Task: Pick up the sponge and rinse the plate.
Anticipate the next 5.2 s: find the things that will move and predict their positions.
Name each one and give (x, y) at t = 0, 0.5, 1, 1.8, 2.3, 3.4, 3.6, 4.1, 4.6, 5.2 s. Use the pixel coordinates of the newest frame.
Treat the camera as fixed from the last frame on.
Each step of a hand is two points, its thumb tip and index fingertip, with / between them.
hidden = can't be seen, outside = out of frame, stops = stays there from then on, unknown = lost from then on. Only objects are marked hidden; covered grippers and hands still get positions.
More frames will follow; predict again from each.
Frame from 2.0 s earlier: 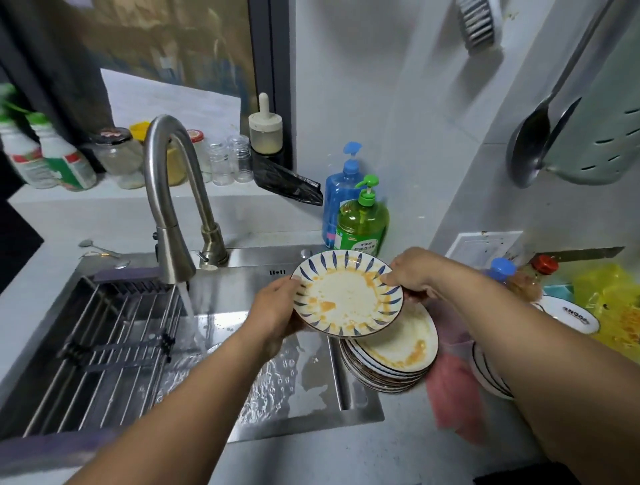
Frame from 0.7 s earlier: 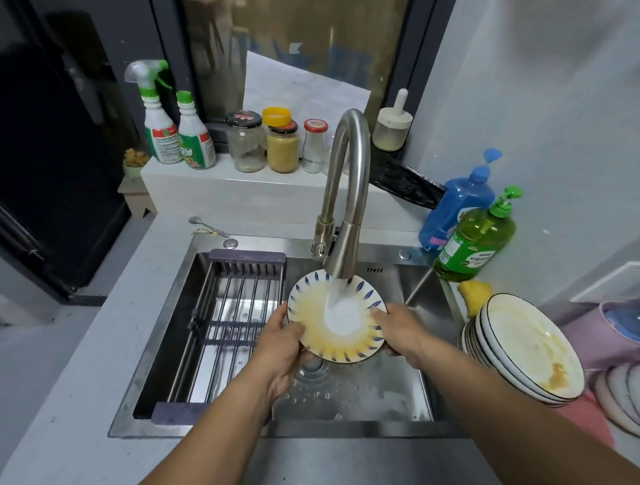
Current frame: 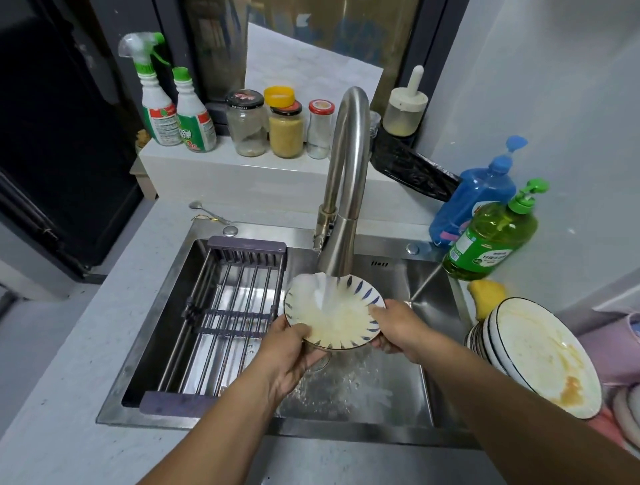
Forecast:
white plate with blue-striped rim: (334, 312) (316, 306) (321, 306) (323, 333) (290, 302) (333, 321) (334, 300) (329, 329) (319, 317) (333, 327)
left hand: (310, 333)/(309, 316) (296, 304)/(300, 305) (302, 284)/(303, 295) (329, 325)/(323, 302) (295, 294)/(311, 297) (315, 269)/(323, 297) (291, 279)/(319, 296) (333, 339)/(328, 307) (310, 319)/(308, 296) (326, 282)/(314, 279)
right hand: (374, 308)/(365, 320) (333, 311)/(326, 311) (331, 316)/(326, 306) (304, 265)/(310, 276) (298, 283)/(293, 295) (352, 268)/(348, 288) (369, 263)/(360, 274) (328, 272)/(330, 289) (328, 275)/(331, 286) (340, 286)/(333, 297)

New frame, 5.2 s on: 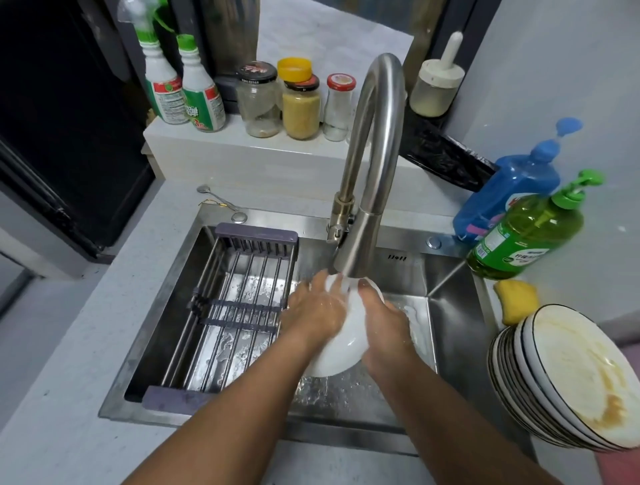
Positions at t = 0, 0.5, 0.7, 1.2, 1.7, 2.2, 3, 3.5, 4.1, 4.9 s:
white plate with blue-striped rim: (347, 328) (346, 298) (353, 299) (313, 293) (331, 298) (315, 290) (304, 310) (258, 307) (233, 248) (245, 240)
left hand: (340, 279)/(328, 274) (310, 293)/(312, 302) (338, 293)/(328, 309) (280, 278)/(311, 292) (274, 285)/(316, 309) (293, 297)/(307, 306) (266, 315)/(277, 304) (217, 276)/(243, 301) (211, 233)/(226, 248) (229, 237)/(236, 249)
right hand: (357, 284)/(348, 296) (384, 272)/(375, 286) (379, 269)/(371, 282) (306, 325)/(290, 317) (298, 322)/(279, 303) (353, 283)/(366, 256) (359, 311)/(343, 300) (279, 313)/(288, 298) (241, 230)/(266, 215) (265, 235)/(293, 222)

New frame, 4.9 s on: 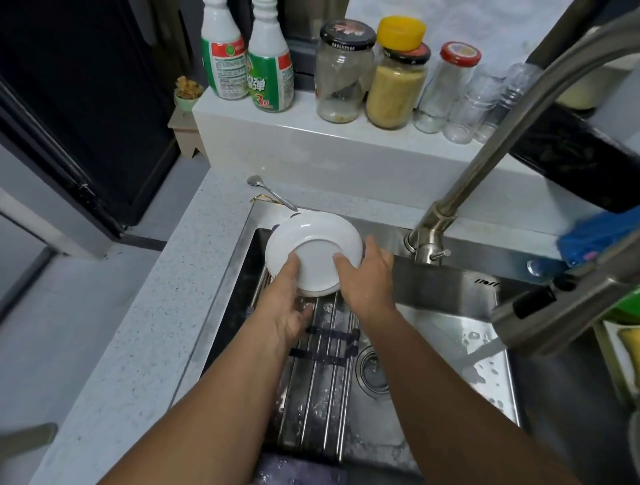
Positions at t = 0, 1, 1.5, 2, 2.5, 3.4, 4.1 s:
white plate with black rim: outside outside outside outside (586, 366) (457, 360) (437, 356)
left hand: (299, 252)/(305, 267) (584, 399)/(617, 409) outside outside (567, 395)/(561, 369) (432, 374)/(438, 368) (404, 376)/(408, 364)
right hand: (341, 250)/(372, 234) outside outside outside outside (529, 374)/(539, 407) (524, 391)/(493, 367)

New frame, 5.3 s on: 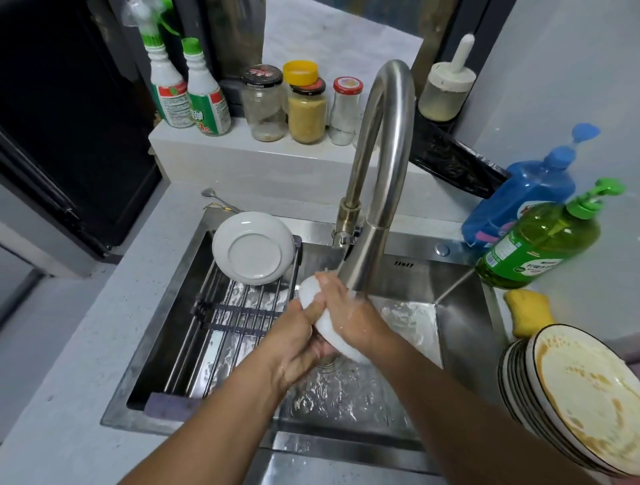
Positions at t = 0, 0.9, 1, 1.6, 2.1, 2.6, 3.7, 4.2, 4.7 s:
white plate with black rim: (330, 320) (337, 315) (342, 327) (340, 336) (333, 327) (335, 327) (358, 296) (335, 314) (333, 307)
left hand: (327, 297)/(333, 295) (344, 352)/(343, 309) (342, 363)/(350, 319) (343, 355)/(346, 315) (335, 332)/(334, 303) (309, 311)/(293, 297) (352, 285)/(371, 301) (303, 305)/(305, 305) (307, 310)/(303, 313)
right hand: (318, 291)/(320, 279) (360, 295)/(339, 305) (360, 279)/(348, 297) (321, 288)/(328, 290) (335, 289)/(354, 300) (361, 277)/(353, 301) (375, 270)/(369, 298) (328, 344)/(337, 353) (373, 313)/(369, 317)

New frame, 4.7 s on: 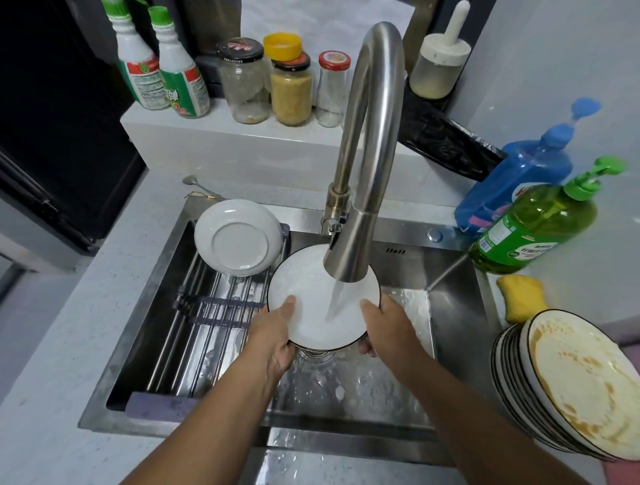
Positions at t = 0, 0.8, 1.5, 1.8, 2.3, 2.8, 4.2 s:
white plate with black rim: (323, 298) (330, 315) (343, 317) (321, 309) (324, 296) (258, 292) (234, 248)
left hand: (296, 301)/(293, 304) (292, 281)/(312, 305) (298, 282)/(325, 307) (275, 281)/(299, 297) (291, 316)/(272, 278) (223, 298)/(209, 267) (205, 257)/(186, 230)
right hand: (365, 303)/(360, 307) (349, 293)/(350, 290) (320, 310)/(312, 302) (333, 348)/(331, 341) (362, 275)/(351, 271) (283, 298)/(308, 272) (266, 282)/(282, 272)

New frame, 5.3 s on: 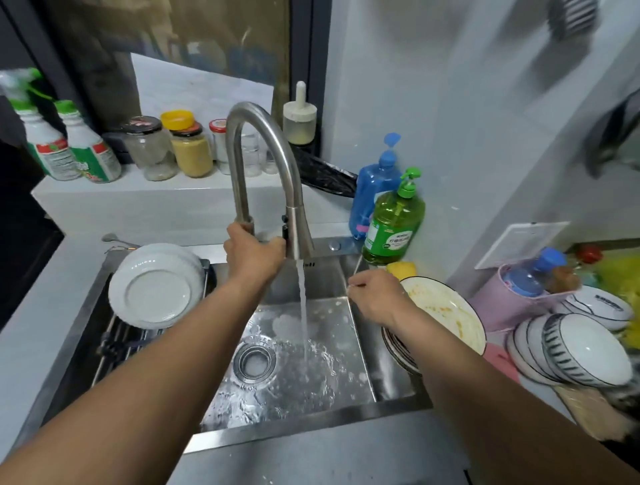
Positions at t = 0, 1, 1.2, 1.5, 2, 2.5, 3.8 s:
white plate with black rim: (445, 315) (432, 323) (422, 307) (358, 296) (293, 294) (284, 315) (302, 316)
left hand: (278, 236)/(253, 227) (400, 293)/(389, 300) (384, 289)/(382, 297) (330, 311)/(319, 306) (268, 327)/(266, 300) (258, 335)/(255, 319) (292, 322)/(294, 311)
right hand: (352, 287)/(347, 282) (428, 274)/(422, 279) (422, 258)/(418, 263) (371, 253)/(368, 258) (328, 284)/(330, 295) (320, 318)/(329, 310) (315, 263)/(317, 288)

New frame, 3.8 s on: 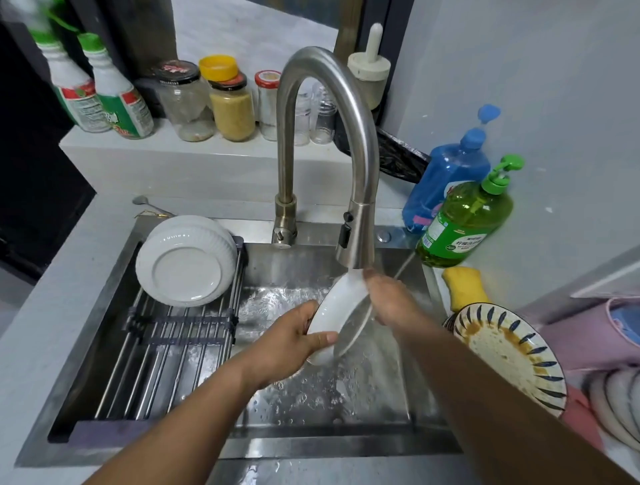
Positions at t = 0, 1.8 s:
left hand: (336, 335)/(338, 321) (341, 336)/(343, 304)
right hand: (366, 264)/(363, 291) (325, 271)/(326, 279)

